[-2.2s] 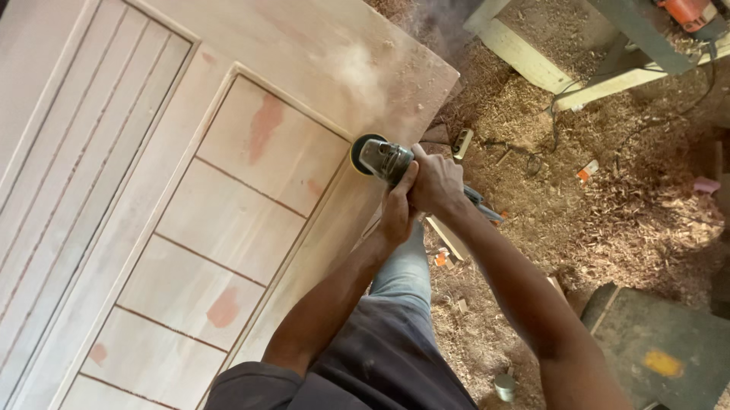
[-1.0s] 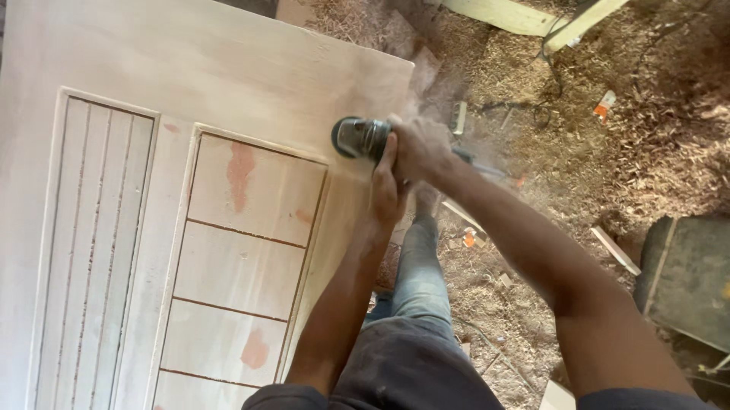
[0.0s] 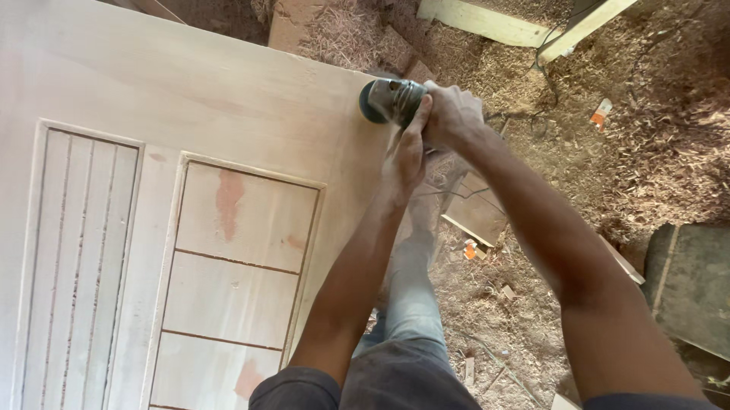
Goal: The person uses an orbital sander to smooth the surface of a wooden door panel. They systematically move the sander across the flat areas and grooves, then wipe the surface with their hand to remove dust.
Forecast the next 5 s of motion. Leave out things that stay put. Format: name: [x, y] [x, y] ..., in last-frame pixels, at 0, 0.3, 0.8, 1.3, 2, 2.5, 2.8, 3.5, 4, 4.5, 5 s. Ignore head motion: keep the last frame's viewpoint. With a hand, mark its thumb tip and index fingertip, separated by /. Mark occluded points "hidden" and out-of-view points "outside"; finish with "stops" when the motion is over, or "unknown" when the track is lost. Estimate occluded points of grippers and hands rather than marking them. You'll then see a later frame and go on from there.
corded handheld disc sander: [407, 104] [414, 108] [355, 263] [380, 205] [388, 119] [361, 288] [324, 359] [311, 399] [353, 256] [389, 240] outside
left hand: [424, 102]/[432, 96] [430, 109]/[439, 107] [375, 271]/[391, 251] [402, 212]/[418, 201] [410, 119]/[424, 122] [378, 297]/[384, 274] [341, 369]/[358, 343] [323, 408]/[342, 378] [368, 270]/[385, 248] [409, 259]/[417, 238] outside
right hand: [419, 121]/[424, 105] [420, 132]/[429, 112] [379, 274]/[379, 249] [399, 221]/[404, 201] [405, 138]/[408, 119] [374, 309]/[381, 287] [339, 380]/[346, 354] [336, 403]/[339, 391] [366, 263]/[375, 253] [394, 255]/[403, 242] outside

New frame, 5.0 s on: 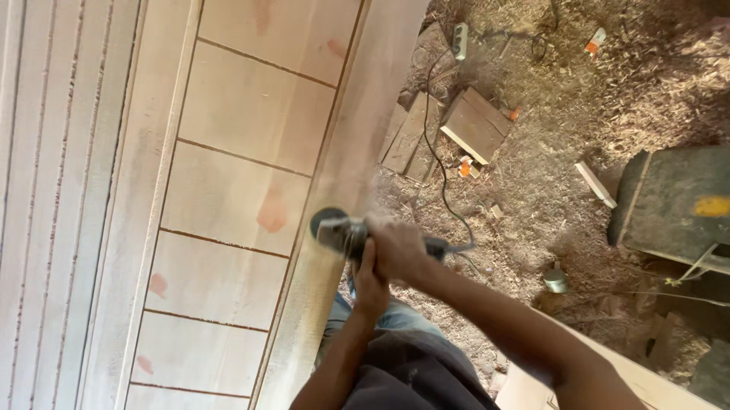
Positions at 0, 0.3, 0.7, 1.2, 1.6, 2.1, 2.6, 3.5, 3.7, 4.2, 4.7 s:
corded handheld disc sander: [354, 237] [371, 208] [392, 87] outside [371, 69] [325, 267] [383, 145] [331, 270] [303, 329] [310, 277] [307, 192]
left hand: [367, 245]/[374, 231] [385, 213]/[394, 201] [414, 84]/[421, 82] outside [389, 67]/[400, 66] [334, 274]/[353, 256] [400, 148]/[411, 140] [348, 277]/[352, 262] [317, 332]/[325, 311] [323, 283]/[331, 268] [319, 197]/[336, 188]
right hand: [370, 246]/[374, 233] [390, 214]/[392, 199] [410, 99]/[416, 89] outside [385, 94]/[393, 69] [347, 277]/[348, 258] [401, 177]/[406, 144] [345, 278]/[349, 264] [326, 332]/[322, 315] [323, 284]/[328, 272] [326, 209]/[332, 189]

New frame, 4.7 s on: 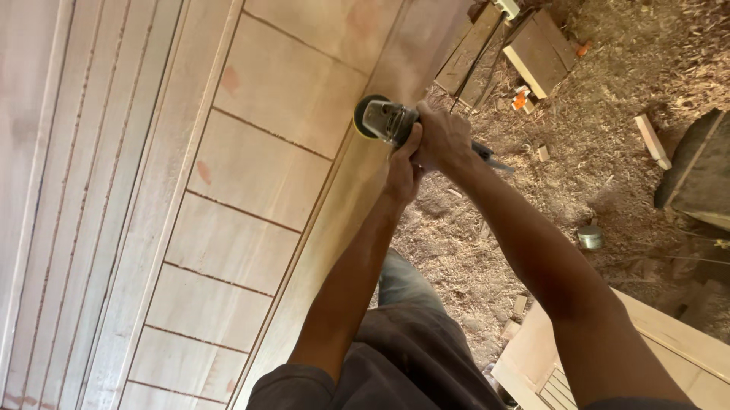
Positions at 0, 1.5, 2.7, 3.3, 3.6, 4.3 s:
corded handheld disc sander: [397, 124] [382, 189] [352, 244] [427, 138] [335, 227] [238, 338]
left hand: [415, 129]/[427, 124] [392, 198]/[403, 186] [358, 253]/[374, 237] [446, 148]/[449, 146] [349, 236]/[362, 224] [250, 346]/[269, 317]
right hand: [410, 146]/[421, 126] [397, 197]/[406, 190] [371, 249]/[376, 236] [430, 159]/[448, 144] [353, 236]/[360, 225] [250, 341]/[248, 322]

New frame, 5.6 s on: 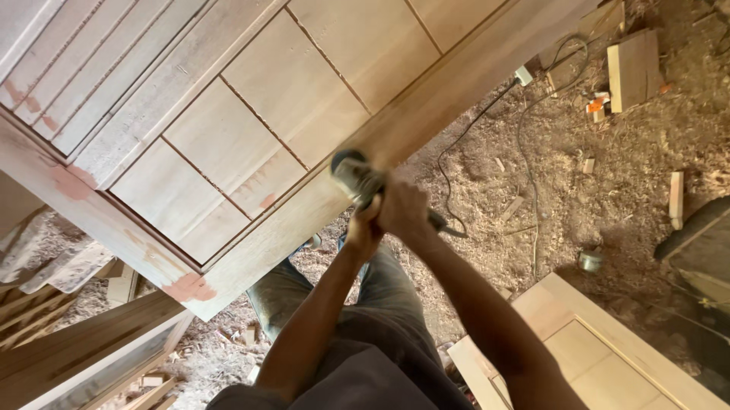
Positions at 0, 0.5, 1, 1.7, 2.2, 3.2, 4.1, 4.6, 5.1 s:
corded handheld disc sander: [366, 186] [394, 209] [518, 123] [456, 177] [329, 245] [268, 253] [242, 279] [300, 240] [371, 187]
left hand: [376, 198]/[384, 187] [404, 225]/[411, 211] [539, 134]/[539, 144] [470, 194]/[473, 186] [336, 263]/[347, 238] [272, 268]/[280, 250] [246, 287]/[258, 269] [307, 252]/[315, 236] [382, 206]/[389, 193]
right hand: [378, 193]/[386, 184] [405, 220]/[416, 213] [513, 142]/[530, 134] [461, 189]/[473, 183] [347, 256]/[352, 235] [283, 254]/[287, 243] [252, 277]/[254, 270] [315, 238]/[317, 231] [382, 199]/[388, 185]

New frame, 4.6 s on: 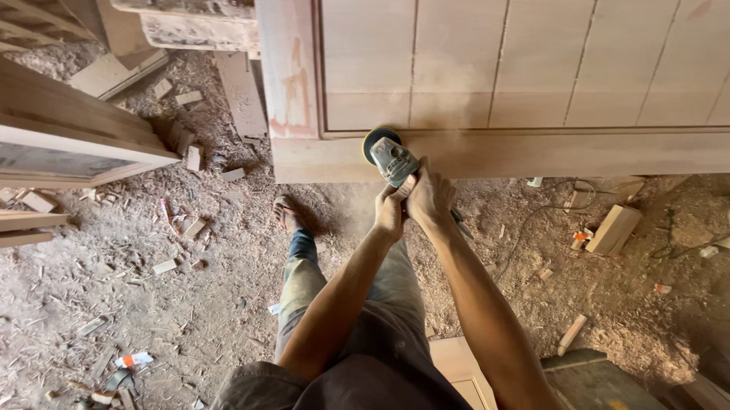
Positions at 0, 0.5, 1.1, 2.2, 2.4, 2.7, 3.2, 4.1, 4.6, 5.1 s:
corded handheld disc sander: [399, 166] [494, 170] [411, 173] [344, 189] [376, 185] [440, 175] [551, 180] [317, 152] [284, 63] outside
left hand: [408, 180]/[412, 173] [511, 187]/[498, 185] [421, 190]/[420, 184] [353, 202]/[361, 195] [386, 198]/[392, 194] [451, 193]/[452, 191] [569, 204]/[546, 198] [327, 153]/[339, 146] [290, 50]/[301, 39] outside
right hand: [413, 175]/[421, 170] [493, 185]/[502, 179] [418, 187]/[429, 180] [357, 197]/[365, 187] [386, 194]/[395, 184] [447, 189]/[458, 181] [527, 195]/[536, 192] [336, 152]/[338, 136] [304, 55]/[292, 30] outside

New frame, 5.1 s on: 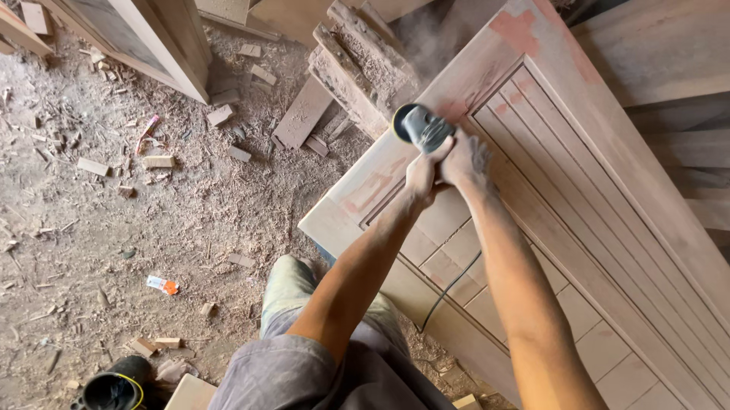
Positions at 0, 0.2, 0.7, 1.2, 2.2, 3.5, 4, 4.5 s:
corded handheld disc sander: [431, 133] [429, 139] [343, 201] [399, 164] [399, 194] [448, 155] [499, 106] [431, 127]
left hand: [449, 140]/[450, 146] [445, 145]/[447, 150] [355, 210]/[369, 200] [413, 174]/[422, 175] [413, 203]/[421, 197] [465, 164]/[470, 162] [517, 112]/[513, 122] [447, 136]/[455, 138]
right hand: [438, 148]/[454, 125] [436, 150]/[446, 139] [362, 210]/[366, 195] [415, 180]/[422, 159] [416, 207]/[423, 189] [465, 172]/[476, 145] [506, 126]/[514, 123] [446, 152]/[457, 129]

